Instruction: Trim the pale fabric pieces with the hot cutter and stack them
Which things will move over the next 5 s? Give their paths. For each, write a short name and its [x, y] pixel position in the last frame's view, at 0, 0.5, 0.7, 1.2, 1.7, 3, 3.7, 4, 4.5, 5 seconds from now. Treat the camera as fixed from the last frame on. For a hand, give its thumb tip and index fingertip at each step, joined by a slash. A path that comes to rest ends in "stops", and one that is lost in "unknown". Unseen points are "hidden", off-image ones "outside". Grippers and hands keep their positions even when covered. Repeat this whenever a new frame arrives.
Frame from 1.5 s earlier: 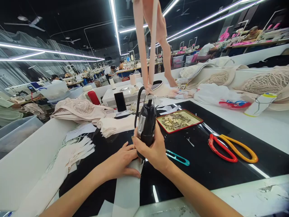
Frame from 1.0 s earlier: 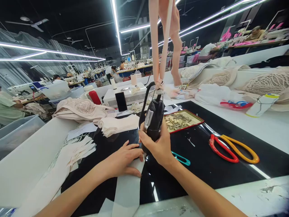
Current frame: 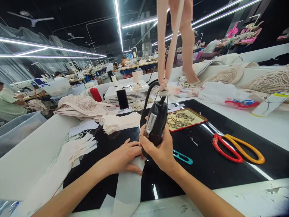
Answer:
black handheld hot cutter: [156, 124] [156, 126] [156, 127] [158, 127] [154, 129] [157, 123] [177, 135] [177, 138] [155, 119] [146, 118]
pale fabric piece: [129, 187] [129, 187] [129, 187] [130, 187] [130, 188] [137, 170] [137, 181] [135, 183] stops
left hand: [142, 177]/[145, 162] [143, 175]/[148, 157] [144, 174]/[149, 154] [143, 177]/[149, 155] [144, 179]/[150, 154] [131, 175]/[139, 179] [136, 159]/[143, 161] [134, 160]/[139, 164] [135, 160]/[140, 164] [134, 162]/[141, 164]
right hand: [138, 135]/[146, 128] [136, 139]/[145, 130] [136, 141]/[144, 132] [138, 139]/[147, 130] [137, 140]/[143, 130] [137, 134]/[151, 127] [157, 143]/[163, 124] [161, 145]/[167, 125] [140, 126]/[149, 110] [133, 126]/[141, 112]

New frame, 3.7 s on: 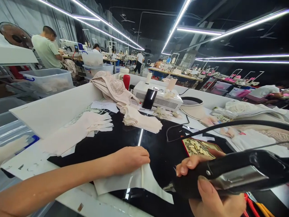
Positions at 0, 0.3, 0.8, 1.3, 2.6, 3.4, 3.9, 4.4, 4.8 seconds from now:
black handheld hot cutter: [233, 176] [231, 180] [206, 143] [190, 134] [196, 140] [205, 146] [196, 145] [195, 145] [233, 167]
left hand: [140, 160]/[146, 165] [139, 160]/[142, 166] [140, 160]/[144, 168] [139, 162]/[145, 168] [137, 163]/[145, 167] [139, 168]/[145, 174] [139, 170]/[145, 175] [138, 171]/[144, 175] [140, 170]/[148, 176]
right hand: [196, 168]/[209, 152] [201, 174]/[213, 155] [180, 139]/[195, 128] [169, 133]/[181, 123] [170, 140]/[183, 129] [177, 144]/[191, 133] [170, 143]/[185, 132] [169, 144]/[183, 133] [197, 160]/[210, 148]

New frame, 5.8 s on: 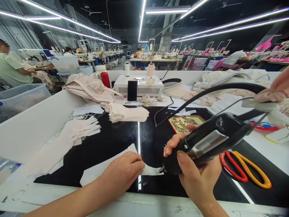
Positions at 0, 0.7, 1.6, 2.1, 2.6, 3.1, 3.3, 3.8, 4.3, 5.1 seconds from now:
black handheld hot cutter: [208, 142] [210, 142] [190, 134] [187, 133] [182, 127] [177, 125] [176, 125] [171, 125] [185, 124] [190, 116]
pale fabric piece: [117, 160] [117, 159] [117, 162] [117, 162] [116, 163] [117, 162] [117, 162] [117, 161] [114, 161] [110, 169]
left hand: [141, 167]/[145, 171] [140, 177]/[144, 173] [140, 183]/[145, 174] [140, 183]/[146, 174] [144, 184]/[147, 175] [145, 185]/[149, 174] [145, 186]/[149, 174] [145, 186]/[149, 174] [137, 176]/[144, 169] [129, 136]/[128, 138]
right hand: [174, 147]/[186, 134] [174, 148]/[189, 129] [162, 140]/[175, 124] [161, 138]/[174, 122] [159, 134]/[170, 119] [156, 131]/[167, 118] [156, 130]/[166, 118] [152, 131]/[163, 118] [161, 130]/[173, 122] unknown

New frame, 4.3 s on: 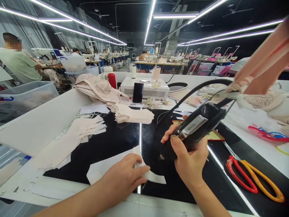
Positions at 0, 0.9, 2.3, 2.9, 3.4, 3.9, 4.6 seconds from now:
black handheld hot cutter: [195, 128] [201, 122] stops
pale fabric piece: [120, 160] [119, 168] [132, 114] stops
pale fabric piece: hidden hidden hidden hidden [74, 143] [114, 149] [126, 169]
left hand: [141, 176]/[148, 170] [135, 137]/[134, 139] [121, 108]/[120, 107] [82, 125]/[80, 123] [82, 123]/[79, 121] [109, 140]/[107, 142] [127, 147]/[130, 159]

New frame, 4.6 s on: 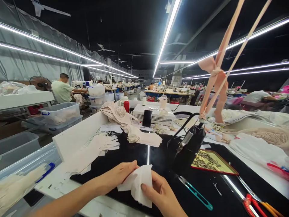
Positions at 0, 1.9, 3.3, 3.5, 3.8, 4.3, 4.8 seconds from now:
black handheld hot cutter: [190, 148] [190, 148] [190, 148] [190, 148] [195, 142] [185, 155] [173, 159]
pale fabric piece: [138, 184] [133, 183] [144, 173] [145, 174] [146, 178] stops
left hand: [140, 161]/[141, 176] [141, 162]/[135, 171] [147, 193]/[151, 192] [149, 197]/[153, 192] [151, 208]/[153, 198] [157, 204]/[155, 210] [156, 202]/[157, 210]

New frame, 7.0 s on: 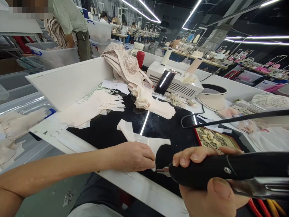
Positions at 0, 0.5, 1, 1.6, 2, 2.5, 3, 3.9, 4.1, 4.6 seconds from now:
black handheld hot cutter: [235, 172] [237, 173] [236, 172] [246, 170] [254, 170] [255, 170] [251, 169] [275, 152] [257, 149] [252, 147]
pale fabric piece: [147, 145] [147, 144] [146, 144] [146, 144] [145, 142] [145, 142] [146, 142] [140, 157] [139, 154] [131, 147]
left hand: [152, 165]/[152, 170] [150, 164]/[151, 168] [151, 165]/[149, 167] [150, 163]/[150, 167] [150, 163]/[150, 167] [150, 164]/[150, 167] [149, 163]/[154, 163] [152, 162]/[156, 166] [160, 159]/[158, 163] [166, 157]/[159, 161]
right hand: [215, 169]/[225, 150] [212, 169]/[224, 150] [213, 170]/[223, 150] [216, 166]/[227, 148] [211, 165]/[222, 148] [209, 164]/[220, 147] [203, 161]/[217, 147] [226, 142]/[239, 136] [217, 142]/[231, 136] [206, 140]/[225, 140]

